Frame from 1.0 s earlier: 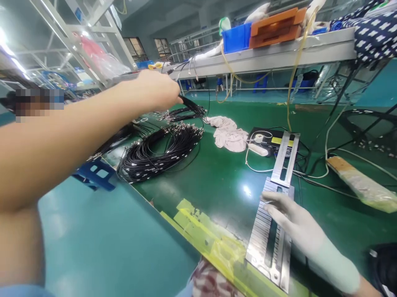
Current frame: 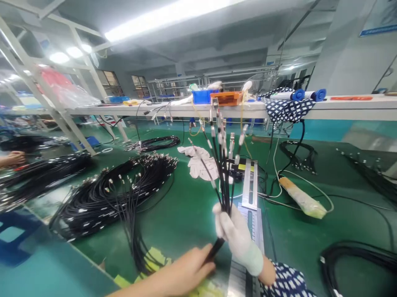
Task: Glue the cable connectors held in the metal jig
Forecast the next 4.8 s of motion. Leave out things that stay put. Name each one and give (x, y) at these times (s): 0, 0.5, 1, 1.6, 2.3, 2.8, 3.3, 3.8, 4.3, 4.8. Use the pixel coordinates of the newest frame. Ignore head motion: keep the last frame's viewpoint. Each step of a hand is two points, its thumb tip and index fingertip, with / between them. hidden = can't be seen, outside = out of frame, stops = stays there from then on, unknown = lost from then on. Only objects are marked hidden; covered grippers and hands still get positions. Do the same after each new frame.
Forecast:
bundle of black cables with metal connectors: (208, 256) (207, 263) (187, 277) (182, 276) (176, 276) (183, 275) (142, 268) (175, 222) (184, 221) (186, 224)
left hand: (214, 266)/(212, 265) (221, 279)/(221, 248) (219, 177)/(217, 174) (222, 194)/(226, 180) (130, 206)/(132, 205) (132, 198)/(127, 211) (209, 211)/(198, 208) (231, 216)/(228, 209) (227, 220)/(222, 224) (228, 233)/(227, 233)
right hand: (221, 208)/(213, 211) (229, 224)/(221, 224) (226, 225)/(222, 233) (228, 220)/(222, 225) (235, 217)/(233, 215) (282, 260)/(277, 269) (228, 273)/(207, 291) outside (268, 267)/(262, 261) (264, 261)/(255, 249)

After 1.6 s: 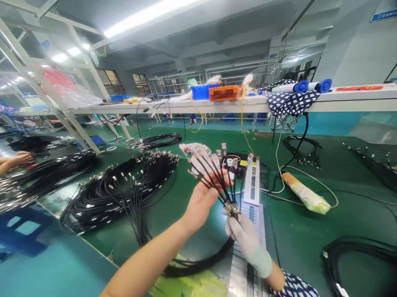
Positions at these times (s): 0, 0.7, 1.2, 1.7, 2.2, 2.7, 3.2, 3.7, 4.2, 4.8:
bundle of black cables with metal connectors: (183, 268) (179, 268) (184, 267) (145, 260) (177, 217) (185, 216) (188, 219) (199, 216) (204, 216) (200, 218)
left hand: (221, 189)/(226, 175) (134, 202)/(136, 201) (135, 194)/(130, 206) (209, 207)/(199, 204) (232, 211)/(229, 204) (228, 215)/(223, 219) (229, 227)/(228, 227) (237, 216)/(243, 219) (237, 217)/(244, 219) (231, 220)/(241, 220)
right hand: (228, 215)/(223, 220) (235, 212)/(233, 210) (282, 253)/(277, 262) (228, 265)/(208, 282) outside (268, 260)/(262, 255) (265, 254)/(255, 243) (271, 227)/(265, 225) stops

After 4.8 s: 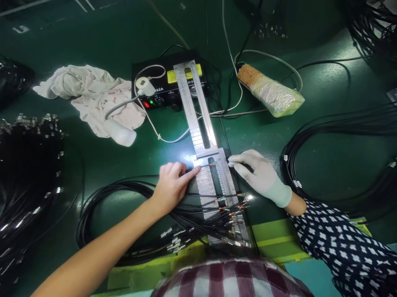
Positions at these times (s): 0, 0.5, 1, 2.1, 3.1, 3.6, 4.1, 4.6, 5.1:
bundle of black cables with metal connectors: (133, 214) (130, 229) (129, 225) (132, 225) (129, 227) (123, 234) (125, 238) (129, 239) (126, 235)
left hand: (187, 175)/(199, 167) (202, 201)/(207, 196) (169, 176)/(171, 175) (179, 179)/(179, 179) (183, 176)/(182, 178) (183, 174)/(183, 176) (158, 187)/(154, 197) (156, 187)/(165, 181) (183, 186)/(192, 171)
right hand: (234, 163)/(228, 161) (235, 165)/(228, 162) (234, 165)/(228, 162) (234, 165)/(228, 163) (223, 175)/(214, 166) (205, 186)/(203, 176) (204, 183)/(203, 175) (205, 184)/(203, 176) (210, 178)/(207, 171)

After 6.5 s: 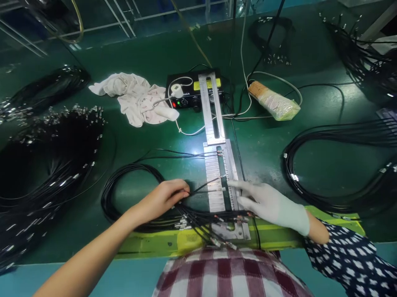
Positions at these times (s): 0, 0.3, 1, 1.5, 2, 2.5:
bundle of black cables with metal connectors: (146, 202) (147, 201) (152, 190) (155, 187) (153, 187) (149, 207)
left hand: (188, 189)/(188, 194) (201, 173)/(203, 170) (198, 162)/(209, 160) (198, 161)/(209, 159) (198, 165)/(209, 160) (186, 206)/(191, 193)
right hand: (239, 192)/(229, 179) (245, 160)/(239, 155) (244, 156)/(237, 155) stops

